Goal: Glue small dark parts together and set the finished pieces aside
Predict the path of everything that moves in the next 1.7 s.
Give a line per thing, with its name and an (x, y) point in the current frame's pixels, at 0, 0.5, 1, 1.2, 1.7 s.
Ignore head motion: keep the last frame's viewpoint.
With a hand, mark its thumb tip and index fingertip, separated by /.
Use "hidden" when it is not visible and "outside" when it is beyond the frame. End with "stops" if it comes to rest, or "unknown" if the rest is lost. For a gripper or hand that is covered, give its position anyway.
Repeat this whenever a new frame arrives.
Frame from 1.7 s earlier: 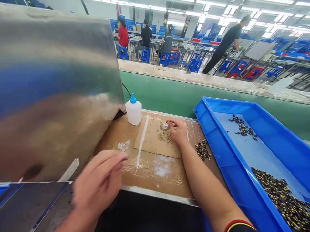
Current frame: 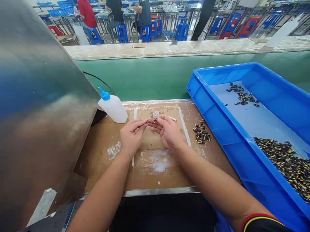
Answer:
small black and yellow part: (155, 121) (158, 120) (149, 123) (148, 124) (147, 124)
left hand: (147, 124)/(148, 121) (149, 125)/(146, 123) (141, 122)/(142, 122) (141, 122)/(141, 122) (143, 123)/(143, 123)
right hand: (157, 117)/(158, 119) (160, 117)/(161, 120) (152, 126)/(150, 121) (152, 129)/(149, 125) (152, 128)/(149, 126)

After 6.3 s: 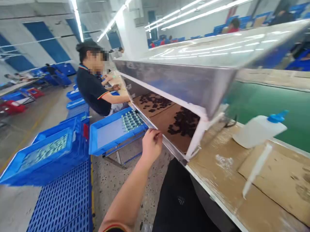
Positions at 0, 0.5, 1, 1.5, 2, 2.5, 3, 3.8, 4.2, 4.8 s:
left hand: (161, 134)/(164, 134) (170, 125)/(170, 124) unknown

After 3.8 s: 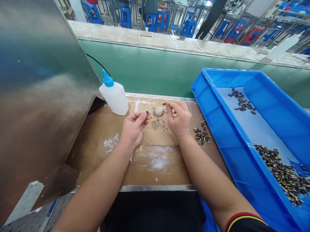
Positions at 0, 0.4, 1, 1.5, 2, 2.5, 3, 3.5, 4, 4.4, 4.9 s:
small dark oval shell part: (147, 113) (149, 113) (152, 117) (154, 118) (156, 119) (157, 119) (160, 118) (161, 118) (158, 120) (159, 121) (161, 124)
small black and yellow part: (164, 104) (172, 107) (159, 120) (158, 122) (159, 122) (159, 122) (161, 120) (163, 119) (159, 122) (161, 124) (161, 128)
left hand: (149, 113)/(146, 114) (149, 114)/(148, 115) (153, 116)/(151, 117) (156, 118)/(154, 119) (157, 118)/(155, 119) (157, 119)/(156, 119) (158, 122)/(159, 118) (159, 124)/(160, 120) (156, 124)/(156, 122) (156, 123)/(157, 120) (159, 125)/(159, 121)
right hand: (170, 106)/(165, 103) (176, 109)/(173, 108) (163, 124)/(161, 120) (162, 127)/(160, 124) (163, 126)/(160, 125) (163, 126)/(160, 124) (166, 124)/(163, 122) (169, 123)/(166, 124) (165, 128)/(161, 130) (166, 127)/(164, 120) (169, 124)/(163, 123)

